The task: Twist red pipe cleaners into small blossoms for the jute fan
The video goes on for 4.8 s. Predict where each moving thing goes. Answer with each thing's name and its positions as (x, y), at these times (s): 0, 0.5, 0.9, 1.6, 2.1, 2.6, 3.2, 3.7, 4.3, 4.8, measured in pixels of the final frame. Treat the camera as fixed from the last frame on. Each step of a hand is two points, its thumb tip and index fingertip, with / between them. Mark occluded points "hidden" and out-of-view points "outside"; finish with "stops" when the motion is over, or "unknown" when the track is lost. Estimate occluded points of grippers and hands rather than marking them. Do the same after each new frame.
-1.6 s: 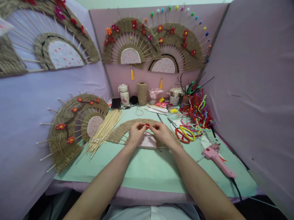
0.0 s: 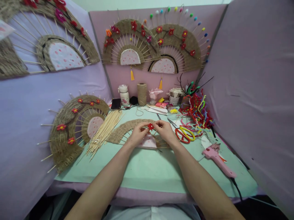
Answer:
small red pipe cleaner blossom: (151, 126) (145, 123) (147, 124) (146, 124) (148, 125) (146, 124) stops
left hand: (150, 128)/(152, 124) (146, 124)/(147, 123) (148, 126)/(149, 125) (147, 124)/(148, 124) (146, 126)/(149, 125) (148, 125)/(149, 124) (148, 125)/(149, 123) (145, 124)/(145, 123) (147, 126)/(146, 123) (147, 126)/(147, 124)
right hand: (154, 124)/(153, 127) (152, 124)/(150, 123) (150, 127)/(146, 126) (154, 122)/(151, 123) (152, 124)/(152, 126) (152, 123)/(150, 123) (149, 126)/(151, 124) (147, 125)/(147, 125) stops

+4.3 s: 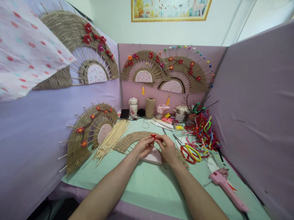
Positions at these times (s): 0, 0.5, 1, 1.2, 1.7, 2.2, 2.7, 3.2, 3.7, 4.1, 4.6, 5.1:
left hand: (155, 138)/(154, 136) (156, 139)/(155, 137) (157, 141)/(157, 141) (156, 142)/(157, 142) (155, 137)/(155, 138) (154, 138)/(154, 137) (156, 138)/(149, 133) (156, 140)/(156, 133) (151, 133)/(153, 134) (153, 135)/(153, 137) (154, 135)/(153, 139) (150, 132)/(152, 138)

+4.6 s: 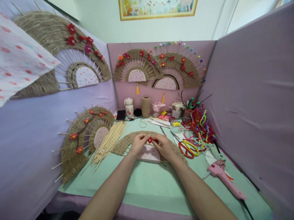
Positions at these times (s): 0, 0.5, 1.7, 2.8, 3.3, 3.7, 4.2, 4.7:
left hand: (151, 135)/(150, 139) (147, 132)/(149, 137) (147, 132)/(150, 138) (152, 138)/(152, 141) (154, 139)/(155, 138) (151, 137)/(151, 137) (150, 138)/(151, 138) (149, 138)/(151, 138)

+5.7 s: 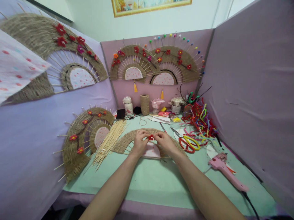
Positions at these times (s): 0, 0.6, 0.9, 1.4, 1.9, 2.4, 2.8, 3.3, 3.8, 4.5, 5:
small red pipe cleaner blossom: (151, 137) (150, 136) (148, 135) (148, 134) (145, 132) (151, 147) (150, 148) (147, 140) (143, 130) (143, 124) (143, 122)
left hand: (149, 137)/(152, 137) (150, 136)/(151, 137) (151, 136)/(151, 136) (151, 136)/(150, 135) (148, 134)/(148, 131) (145, 143)/(148, 143) (152, 146)/(152, 145) (148, 138)/(148, 139) (144, 128)/(143, 128) (148, 118)/(149, 115) (166, 152)/(172, 155)
right hand: (153, 135)/(153, 139) (153, 134)/(152, 137) (154, 132)/(153, 134) (152, 137)/(149, 136) (157, 131)/(155, 129) (159, 131)/(155, 132) (157, 133)/(154, 133) (156, 134)/(153, 134) (170, 127)/(168, 129) (209, 106)/(206, 106) (196, 109)/(194, 108)

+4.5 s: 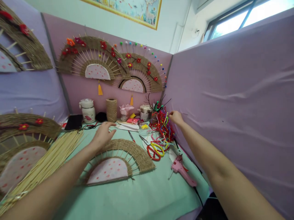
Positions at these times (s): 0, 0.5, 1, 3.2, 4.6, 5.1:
long red pipe cleaner: hidden hidden hidden hidden (171, 99) (176, 91)
left hand: (115, 130)/(116, 126) (134, 172)/(141, 174) (133, 174)/(139, 176) (132, 169)/(136, 172) (129, 169)/(135, 171) (128, 168)/(136, 168)
right hand: (170, 116)/(168, 116) (161, 118)/(160, 117) (167, 119)/(166, 119) (159, 115)/(160, 116) (172, 92)/(171, 93) (178, 88)/(177, 89)

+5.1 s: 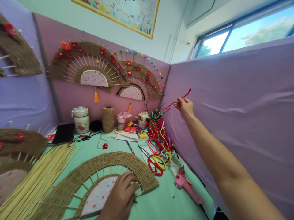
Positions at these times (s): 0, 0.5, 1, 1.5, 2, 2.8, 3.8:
long red pipe cleaner: (177, 101) (133, 147) (125, 159) (125, 156) (124, 154) (118, 156) (182, 135)
left hand: (131, 189)/(140, 189) (111, 161)/(117, 156) (98, 162)/(101, 159) (98, 160)/(99, 160) (92, 158)/(94, 158) (84, 159)/(83, 160) (107, 161)/(108, 161)
right hand: (179, 98)/(178, 99) (147, 140)/(146, 140) (138, 154)/(137, 152) (141, 150)/(138, 155) (147, 148)/(142, 149) (146, 151)/(139, 152) (176, 118)/(174, 119)

